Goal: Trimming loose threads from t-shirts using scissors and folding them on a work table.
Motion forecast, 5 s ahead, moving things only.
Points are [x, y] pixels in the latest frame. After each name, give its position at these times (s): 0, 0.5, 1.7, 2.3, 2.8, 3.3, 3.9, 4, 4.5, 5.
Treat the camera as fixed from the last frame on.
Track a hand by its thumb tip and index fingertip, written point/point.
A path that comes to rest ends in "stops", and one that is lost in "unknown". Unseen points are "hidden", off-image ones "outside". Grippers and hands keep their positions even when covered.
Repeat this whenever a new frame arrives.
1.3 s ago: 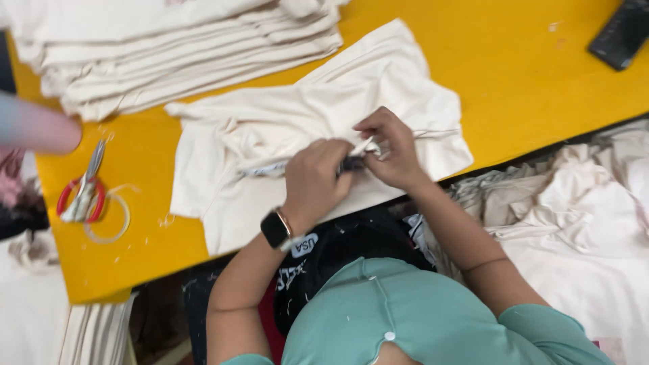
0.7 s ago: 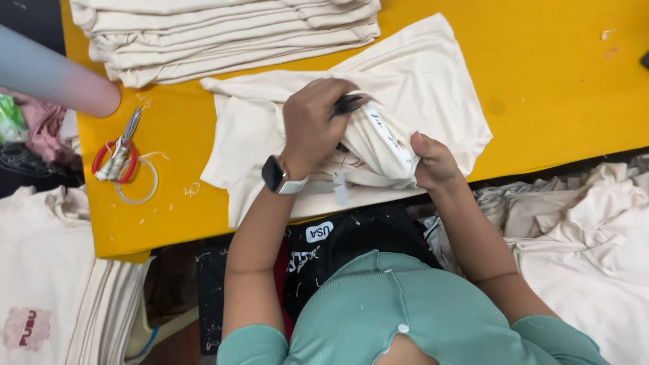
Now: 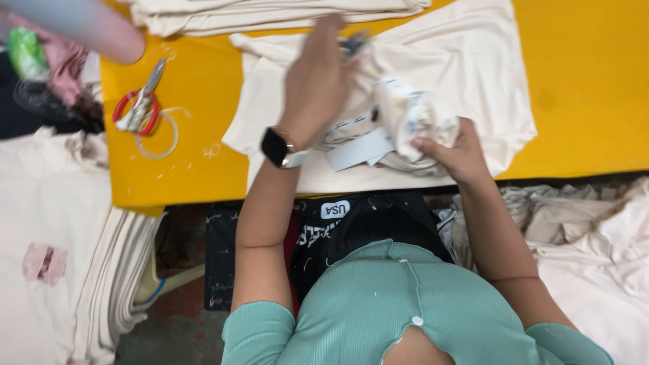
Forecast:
cream t-shirt with hang tag: [385, 106] [384, 107] [389, 104] [380, 113] [390, 120] [433, 148] [431, 117] [431, 108] [416, 101] [402, 89]
black thread snips: [353, 45] [199, 136] stops
left hand: [359, 65]/[342, 29] [315, 127]/[310, 122] [322, 102]/[319, 106] [317, 100]/[317, 109] [304, 120]/[296, 120] [254, 176]/[254, 187] [293, 24]/[287, 1] [339, 14]/outside [464, 37]/outside [434, 12]/outside
right hand: [416, 144]/[419, 133] [479, 136]/[495, 134] [389, 108]/[399, 111] [461, 77]/[432, 87] [465, 195]/[430, 191] [615, 127]/[570, 137] [577, 98]/[592, 76] [579, 71]/[585, 61] [587, 119]/[627, 102] [593, 57]/[631, 41]

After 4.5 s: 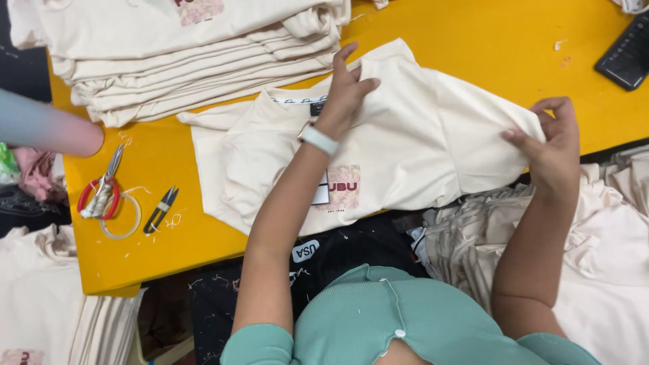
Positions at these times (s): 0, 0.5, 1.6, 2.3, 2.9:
cream t-shirt with hang tag: [355, 142] [342, 132] [321, 136] stops
left hand: [380, 83]/[360, 45] [351, 67]/[337, 17] [333, 129]/[323, 114] [344, 171]/[350, 155] [323, 155]/[326, 139]
right hand: [499, 131]/[526, 111] [493, 78]/[517, 61] [409, 112]/[397, 91] [354, 163]/[368, 160] [392, 182]/[393, 173]

